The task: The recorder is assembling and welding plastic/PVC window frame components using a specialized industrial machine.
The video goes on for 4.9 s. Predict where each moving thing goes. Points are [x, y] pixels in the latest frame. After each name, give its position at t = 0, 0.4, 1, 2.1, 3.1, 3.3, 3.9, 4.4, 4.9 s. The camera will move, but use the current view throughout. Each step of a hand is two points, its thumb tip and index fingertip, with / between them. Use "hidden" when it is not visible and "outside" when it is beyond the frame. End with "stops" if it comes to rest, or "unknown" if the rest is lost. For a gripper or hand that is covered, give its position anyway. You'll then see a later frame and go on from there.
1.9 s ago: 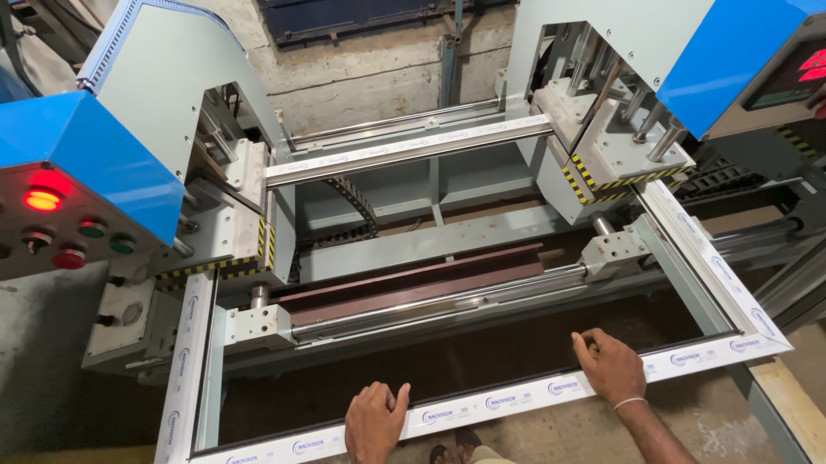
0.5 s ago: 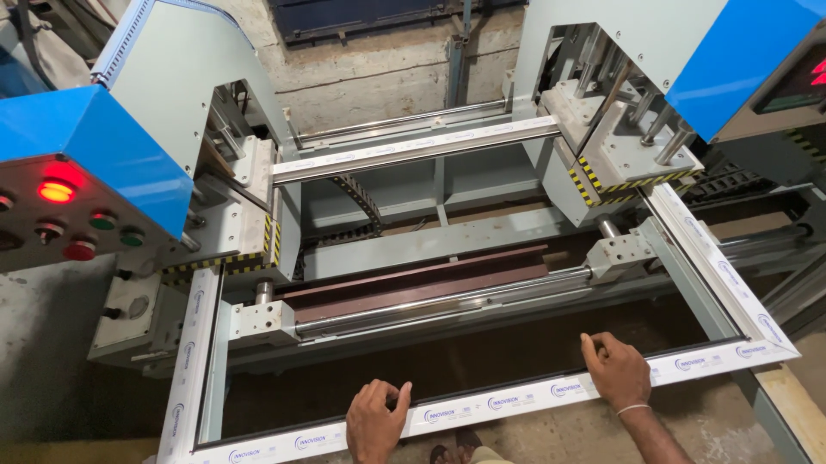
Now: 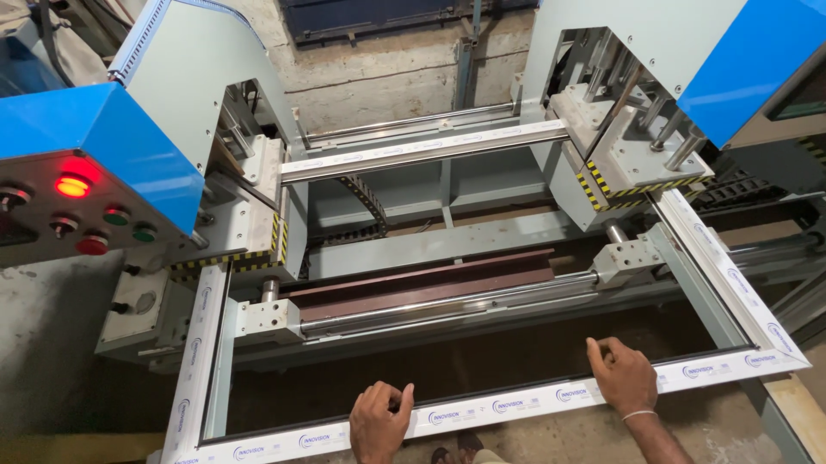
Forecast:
left hand: [409, 389]/[396, 404] [411, 390]/[397, 407] [414, 391]/[400, 404] [411, 388]/[398, 402] [414, 389]/[398, 406] [413, 387]/[397, 396] [414, 385]/[398, 381] [414, 385]/[399, 381] [415, 388]/[401, 389]

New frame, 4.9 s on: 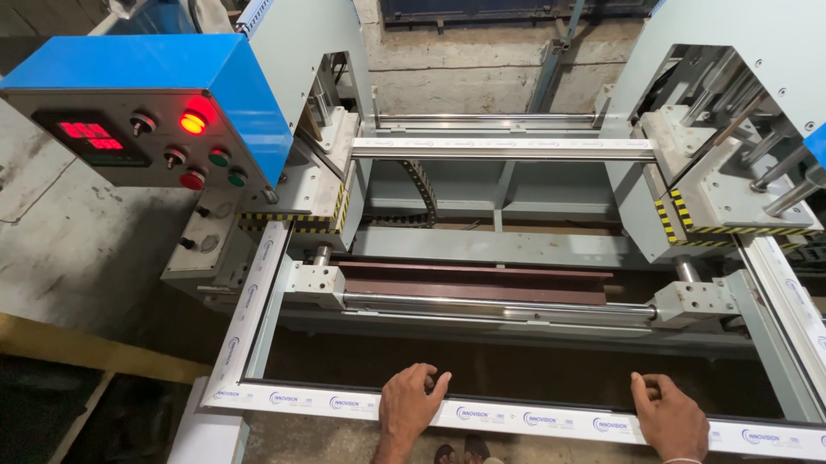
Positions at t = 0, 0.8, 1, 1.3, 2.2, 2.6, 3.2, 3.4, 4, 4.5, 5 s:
right hand: [637, 379]/[646, 387] [639, 380]/[647, 390] [640, 381]/[648, 390] [641, 375]/[655, 372] [635, 377]/[642, 383] stops

